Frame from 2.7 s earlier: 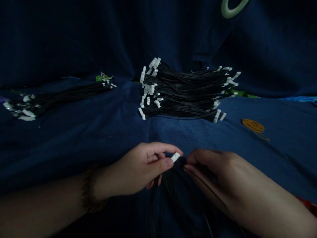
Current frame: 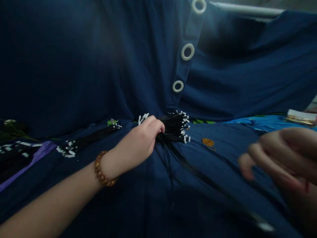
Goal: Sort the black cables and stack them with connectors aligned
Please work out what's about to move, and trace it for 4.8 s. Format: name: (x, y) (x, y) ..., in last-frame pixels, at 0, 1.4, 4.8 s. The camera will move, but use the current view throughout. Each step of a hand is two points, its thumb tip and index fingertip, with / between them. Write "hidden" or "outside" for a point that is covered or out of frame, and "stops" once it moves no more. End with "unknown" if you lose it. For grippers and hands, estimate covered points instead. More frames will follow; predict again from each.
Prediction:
left hand: (160, 138)/(167, 140) (142, 159)/(144, 161) (52, 116)/(48, 111)
right hand: outside/(263, 156) (205, 122)/(208, 125) (220, 131)/(218, 132)

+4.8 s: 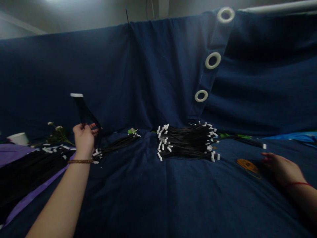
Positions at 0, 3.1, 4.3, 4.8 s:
short black cable with white connectors: (243, 139) (284, 134) (313, 142) hidden
dark blue table cloth: (178, 188) (178, 188) (196, 185) (198, 184)
left hand: (90, 126)/(88, 122) (199, 220)/(207, 210) unknown
right hand: (266, 152)/(262, 153) (293, 106)/(296, 97) (304, 175)/(312, 179) unknown

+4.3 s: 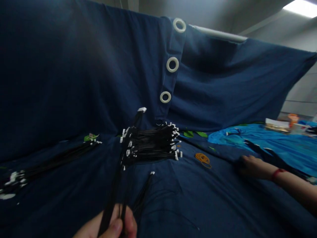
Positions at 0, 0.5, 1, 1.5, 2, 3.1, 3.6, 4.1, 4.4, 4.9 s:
black multi-wire cable with white connectors and loose wires: hidden hidden hidden (140, 117) (138, 120) (145, 153) (135, 167) (76, 129) (37, 136) (50, 113)
dark blue table cloth: (163, 188) (160, 191) (148, 202) stops

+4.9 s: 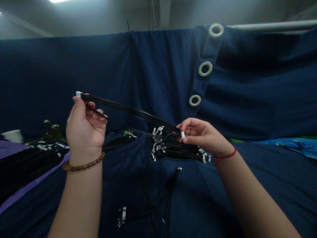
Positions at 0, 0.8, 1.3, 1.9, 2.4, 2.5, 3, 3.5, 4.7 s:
black multi-wire cable with white connectors and loose wires: (133, 114) (149, 102) (158, 104) (158, 142) (171, 178) (170, 173) (169, 168) (168, 108) (163, 105)
left hand: (75, 96)/(88, 97) (104, 101)/(106, 101) (123, 106)/(124, 104) (127, 112)/(129, 106) (161, 134)/(154, 135) (167, 139)/(160, 140) (169, 139)/(164, 138) (111, 101)/(117, 110) (117, 107)/(117, 107)
right hand: (183, 141)/(181, 131) (197, 113)/(194, 112) (194, 116)/(191, 117) (192, 117)/(190, 116) (182, 131)/(178, 131) (177, 137)/(174, 136) (176, 132)/(173, 132) (223, 108)/(215, 106) (211, 108)/(209, 106)

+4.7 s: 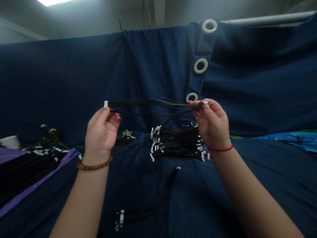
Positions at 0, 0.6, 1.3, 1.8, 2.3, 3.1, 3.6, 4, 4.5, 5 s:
black multi-wire cable with white connectors and loose wires: (156, 104) (153, 134) (176, 166) (173, 171) (168, 173) (120, 136) (142, 148) (171, 183) (189, 180) (188, 209)
left hand: (109, 109)/(109, 108) (114, 112)/(114, 111) (179, 160)/(186, 148) (177, 148)/(181, 141) (169, 138)/(174, 141) (93, 106)/(94, 113) (121, 113)/(117, 121) (166, 137)/(162, 143) (179, 143)/(175, 148) unknown
right hand: (205, 106)/(203, 103) (195, 120)/(191, 120) (186, 116)/(183, 118) (171, 131)/(169, 129) (173, 129)/(169, 128) (168, 184)/(153, 156) (176, 132)/(172, 128) (176, 127)/(172, 121) (184, 118)/(182, 115) (177, 174)/(177, 175)

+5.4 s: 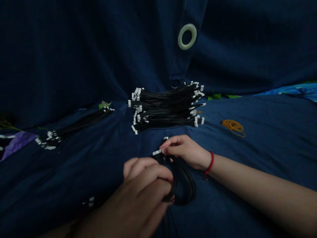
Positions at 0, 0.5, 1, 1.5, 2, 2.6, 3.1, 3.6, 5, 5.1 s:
black multi-wire cable with white connectors and loose wires: (184, 186) (179, 200) (176, 200) (179, 189) (177, 199) (172, 206) (175, 202) (176, 185) (165, 189) (164, 188)
left hand: (163, 194)/(168, 189) (162, 187)/(161, 177) (160, 170)/(158, 184) (156, 169)/(161, 171) (159, 164)/(160, 174) (160, 170)/(158, 178) (151, 167)/(154, 167) (148, 166)/(146, 169) (152, 164)/(149, 170) (152, 164)/(148, 170)
right hand: (161, 152)/(161, 152) (160, 168)/(157, 166) (161, 172)/(160, 171) (162, 157)/(160, 158) (158, 167)/(158, 164) (153, 172)/(162, 172) (165, 185)/(160, 165) (176, 220)/(171, 217) (183, 159)/(179, 164) (188, 147)/(184, 151)

